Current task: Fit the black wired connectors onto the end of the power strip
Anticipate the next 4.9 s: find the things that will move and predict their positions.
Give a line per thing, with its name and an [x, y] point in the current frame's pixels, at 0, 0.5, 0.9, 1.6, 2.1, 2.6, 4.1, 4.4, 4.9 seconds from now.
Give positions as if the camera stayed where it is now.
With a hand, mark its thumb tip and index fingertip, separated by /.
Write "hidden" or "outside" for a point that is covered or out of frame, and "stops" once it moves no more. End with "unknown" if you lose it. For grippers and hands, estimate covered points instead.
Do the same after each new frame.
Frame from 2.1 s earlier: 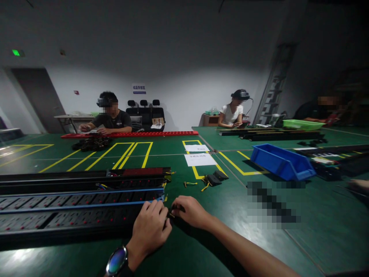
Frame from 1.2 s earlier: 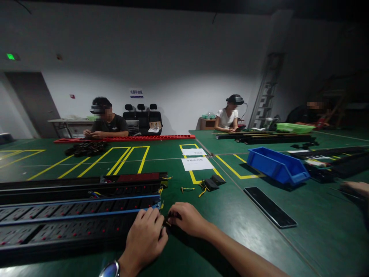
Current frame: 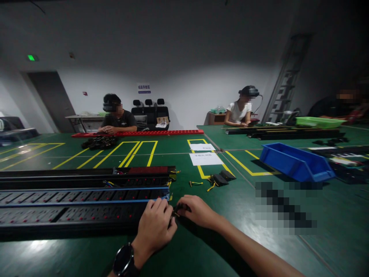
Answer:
short yellow-green wire: [197, 183] [197, 183] [197, 183] [195, 183] [193, 185] [205, 178] [200, 187] [190, 196] [192, 192]
left hand: [172, 217]/[170, 216] [172, 216]/[171, 213] [172, 215]/[171, 213] [172, 214]/[170, 213] [172, 215]/[170, 213] [172, 214]/[171, 212] [173, 215]/[172, 208] [178, 204]/[179, 202] [190, 200]/[188, 200]
right hand: [180, 212]/[178, 210] [218, 176]/[215, 175] [218, 180]/[214, 180] [199, 183]/[198, 184] [198, 185]/[196, 184] [208, 177]/[207, 175] [201, 183]/[200, 185] [192, 191]/[192, 192] [191, 189]/[190, 191]

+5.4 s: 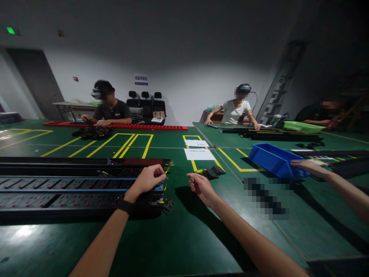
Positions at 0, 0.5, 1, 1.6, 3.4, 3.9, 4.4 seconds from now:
short yellow-green wire: [166, 177] [164, 181] [164, 181] [167, 186] [168, 185] [168, 185] hidden
black plastic end cap: [212, 173] [212, 173] [212, 173] [212, 173] [215, 172] [200, 171] [176, 189]
left hand: [167, 176]/[164, 178] [165, 181]/[162, 182] [164, 180]/[161, 182] [168, 179]/[165, 186] stops
right hand: [189, 174]/[187, 176] [189, 176]/[187, 179] [187, 178]/[186, 181] [187, 179]/[186, 182] [214, 169]/[219, 168] [202, 172]/[200, 165] [178, 192]/[174, 189]

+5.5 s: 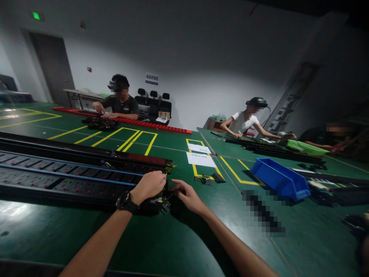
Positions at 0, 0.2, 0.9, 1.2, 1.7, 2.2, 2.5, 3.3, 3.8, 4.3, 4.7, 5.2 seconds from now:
short yellow-green wire: hidden hidden [199, 177] [199, 177] [198, 179] [199, 178] [199, 179] [198, 177] [198, 178] [196, 180] [184, 186] [181, 187]
left hand: [164, 179]/[163, 183] [164, 174]/[166, 177] [160, 173]/[164, 173] [160, 173]/[163, 175] [160, 172]/[159, 176] [159, 175]/[156, 180] [158, 175]/[156, 180] [159, 176]/[156, 181] [159, 176]/[157, 181] [159, 176]/[157, 182] [174, 178]/[174, 179] [183, 188]/[180, 189]
right hand: [177, 193]/[171, 181] [182, 184]/[181, 177] [183, 185]/[182, 179] [183, 185]/[181, 180] [195, 184]/[194, 182] [204, 184]/[202, 180] [202, 184]/[202, 182] [196, 180]/[197, 182] [195, 180]/[196, 180] [194, 179]/[193, 180] [183, 186]/[184, 182] [182, 187]/[185, 185]

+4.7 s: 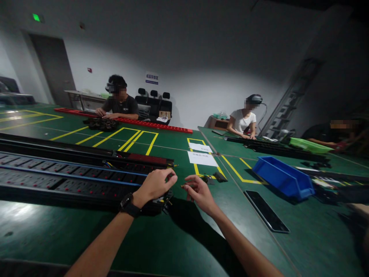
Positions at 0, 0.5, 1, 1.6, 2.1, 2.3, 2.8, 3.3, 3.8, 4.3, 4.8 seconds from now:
short yellow-green wire: [185, 185] [183, 187] [167, 173] [166, 173] [166, 174] [167, 173] [165, 173] [166, 173] [167, 173] stops
left hand: [175, 178]/[175, 179] [184, 188]/[181, 189] [164, 170]/[162, 170] [165, 169]/[162, 169] [163, 169]/[162, 170] [164, 170]/[162, 171] [163, 171]/[163, 171] [163, 170]/[163, 171] [166, 170]/[165, 172] [169, 174]/[166, 173] [166, 173]/[168, 169]
right hand: [185, 186]/[186, 182] [184, 187]/[186, 185] [189, 180]/[188, 180] [185, 184]/[184, 183] [184, 187]/[182, 184] [183, 188]/[183, 184] [184, 190]/[182, 185] stops

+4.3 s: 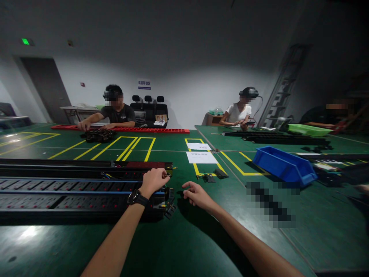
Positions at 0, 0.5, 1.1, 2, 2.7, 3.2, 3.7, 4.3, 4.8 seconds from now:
right hand: [184, 193]/[182, 189] [184, 194]/[182, 189] [184, 194]/[182, 190] [185, 194]/[182, 190] [185, 194]/[181, 191] [184, 195]/[181, 191] [184, 195]/[181, 192] [188, 187]/[186, 183] [221, 172]/[221, 172]

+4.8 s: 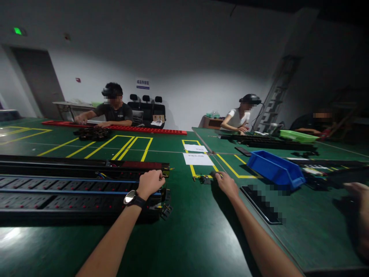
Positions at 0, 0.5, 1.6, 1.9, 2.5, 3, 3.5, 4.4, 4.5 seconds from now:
black plastic end cap: [215, 175] [221, 178] [181, 184] [171, 180] [166, 180] stops
short yellow-green wire: [197, 178] [197, 178] [197, 178] [197, 178] [197, 178] [197, 178] [195, 178] [182, 175] [179, 174]
right hand: [217, 174]/[217, 174] [220, 175]/[221, 173] [180, 189]/[176, 180] [172, 184]/[165, 178] [174, 187]/[165, 176] [199, 170]/[198, 168] [195, 176]/[193, 177] [182, 175]/[181, 175] [179, 175]/[178, 173]

